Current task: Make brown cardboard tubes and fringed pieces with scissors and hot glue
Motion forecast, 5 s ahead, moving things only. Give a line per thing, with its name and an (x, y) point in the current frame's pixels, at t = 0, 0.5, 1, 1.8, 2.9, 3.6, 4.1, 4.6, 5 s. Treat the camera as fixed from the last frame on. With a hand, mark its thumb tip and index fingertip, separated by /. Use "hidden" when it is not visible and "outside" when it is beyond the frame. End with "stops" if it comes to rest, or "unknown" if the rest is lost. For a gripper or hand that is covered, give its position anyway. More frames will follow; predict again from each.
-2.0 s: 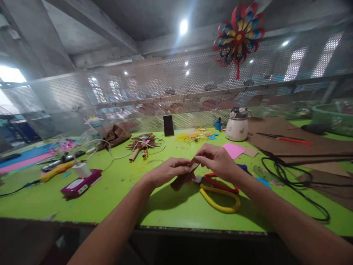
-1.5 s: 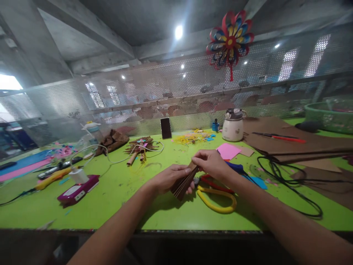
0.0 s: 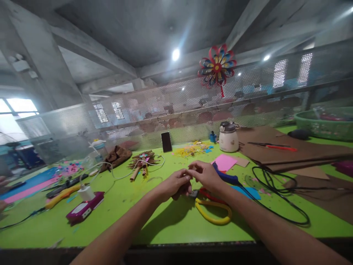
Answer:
pleated brown cardboard strip: (183, 187) (191, 179) (190, 177) (175, 165) (174, 167) (167, 166) (165, 166) (164, 164) (163, 163)
blue hot glue gun: (222, 175) (222, 175) (222, 175) (222, 175) (215, 156) (210, 170) stops
left hand: (194, 176)/(194, 179) (197, 173)/(198, 179) (195, 174)/(198, 175) (178, 165)/(180, 165) (175, 166)/(179, 165) (169, 166)/(170, 165) (166, 164)/(168, 163) (164, 160)/(168, 160) (162, 159)/(168, 159)
right hand: (188, 171)/(189, 170) (192, 167)/(190, 166) (193, 164)/(193, 163) (212, 157)/(216, 160) (223, 160)/(222, 158) (200, 157)/(200, 154) (194, 155)/(195, 152) (193, 157)/(194, 154) (190, 158)/(191, 154)

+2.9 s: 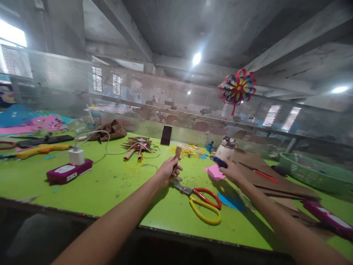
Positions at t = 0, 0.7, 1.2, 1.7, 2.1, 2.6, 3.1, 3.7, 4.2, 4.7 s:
pleated brown cardboard strip: (176, 160) (169, 157) (169, 156) (172, 153) (173, 152) (175, 154) (175, 162) (179, 165) (175, 164) (173, 165)
blue hot glue gun: (220, 162) (209, 173) stops
yellow string: hidden hidden hidden hidden hidden (188, 145) (184, 142) (179, 161) (175, 171) (172, 172)
left hand: (178, 160)/(181, 160) (172, 158)/(173, 157) (170, 154)/(172, 154) (172, 150)/(178, 151) (172, 148)/(180, 150) (176, 151)/(179, 152) (178, 159)/(180, 161) (183, 163)/(183, 164) (177, 162)/(180, 161) (175, 163)/(177, 161)
right hand: (220, 169)/(218, 167) (197, 160)/(197, 157) (190, 156)/(192, 154) (190, 158)/(191, 155) (186, 157)/(188, 155) (187, 144)/(186, 142) (187, 137)/(187, 140) (182, 171)/(181, 177) (176, 182)/(177, 189) (178, 190)/(178, 198)

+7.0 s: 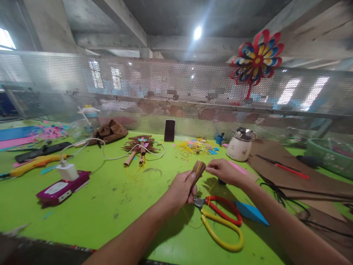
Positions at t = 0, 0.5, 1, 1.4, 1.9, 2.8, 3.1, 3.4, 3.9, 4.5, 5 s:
pleated brown cardboard strip: (195, 178) (198, 185) (201, 184) (200, 183) (200, 182) (197, 173) (190, 168) (187, 165) (181, 164) (192, 170) (196, 172)
yellow string: (199, 172) (210, 196) (205, 187) (206, 189) (206, 187) (202, 165) (194, 157) (189, 159) (182, 164) (193, 167) (193, 186)
left hand: (200, 172)/(200, 183) (206, 177)/(208, 187) (207, 181)/(210, 185) (203, 181)/(209, 183) (205, 179)/(206, 187) (201, 172)/(203, 180) (193, 166)/(197, 171) (190, 164)/(193, 164) (184, 164)/(187, 165) (198, 171)/(197, 176) (202, 172)/(202, 177)
right hand: (207, 168)/(210, 173) (201, 174)/(199, 175) (207, 167)/(207, 171) (206, 167)/(207, 172) (205, 168)/(206, 171) (216, 155)/(207, 163) (206, 161)/(203, 167) (197, 167)/(196, 175) (190, 206)/(184, 206) (200, 159)/(203, 171) (201, 158)/(201, 167)

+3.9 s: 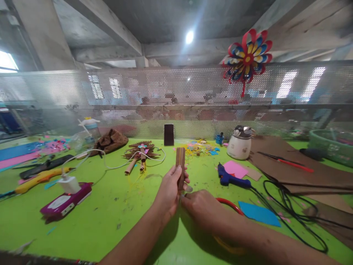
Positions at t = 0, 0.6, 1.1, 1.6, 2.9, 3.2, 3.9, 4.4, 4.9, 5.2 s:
pleated brown cardboard strip: (180, 169) (192, 174) (195, 176) (198, 178) (183, 170) (184, 171) (193, 174) (196, 177) stops
blue hot glue gun: (229, 179) (229, 179) (229, 179) (229, 179) (225, 176) (232, 170) (226, 169) (231, 165) (232, 161) (232, 162)
yellow string: (181, 168) (192, 171) (193, 190) (195, 190) (184, 184) (184, 185) (192, 182) (195, 186) (194, 183) (194, 182)
left hand: (183, 168)/(187, 169) (197, 174)/(197, 179) (201, 175)/(201, 179) (203, 180)/(206, 183) (187, 175)/(190, 173) (187, 176)/(191, 174) (198, 178)/(200, 179) (201, 179)/(203, 182) stops
right hand: (193, 210)/(187, 211) (198, 162)/(203, 173) (198, 161)/(200, 169) (201, 160)/(204, 170) (238, 184)/(231, 180) (236, 176)/(232, 169) (232, 174)/(226, 186) (236, 169)/(231, 181) (237, 167)/(232, 177) (237, 167)/(233, 178)

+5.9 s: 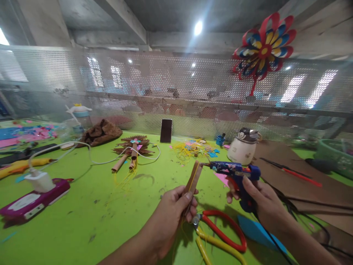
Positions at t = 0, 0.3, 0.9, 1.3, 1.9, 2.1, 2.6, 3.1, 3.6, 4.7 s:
blue hot glue gun: (238, 174) (236, 174) (238, 173) (238, 173) (230, 182) (229, 183) (237, 173) (235, 176) (237, 173) (239, 173)
right hand: (243, 179)/(233, 190) (241, 179)/(232, 190) (244, 180)/(232, 186) (243, 179)/(232, 185) (234, 184)/(229, 198) (233, 186)/(227, 200) (242, 178)/(233, 187) (238, 180)/(232, 191) (242, 177)/(237, 189) (244, 177)/(235, 184)

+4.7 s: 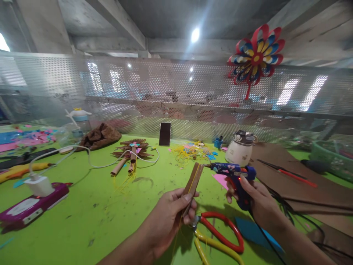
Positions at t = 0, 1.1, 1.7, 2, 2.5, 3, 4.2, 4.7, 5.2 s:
blue hot glue gun: (235, 174) (227, 185) (230, 183) (227, 188) (227, 192) (232, 182) (232, 183) (230, 186) (229, 187)
left hand: (197, 194)/(199, 197) (193, 193)/(196, 194) (195, 193)/(197, 195) (193, 191)/(195, 196) (193, 192)/(195, 195) (196, 194)/(197, 197) (193, 197)/(197, 196) (193, 196)/(198, 197) (193, 201)/(197, 197)
right hand: (240, 178)/(232, 185) (232, 191)/(228, 205) (232, 190)/(228, 202) (229, 197)/(228, 212) (230, 198)/(230, 212) (234, 188)/(229, 199) (235, 188)/(231, 200) (234, 192)/(230, 204) (233, 194)/(230, 206)

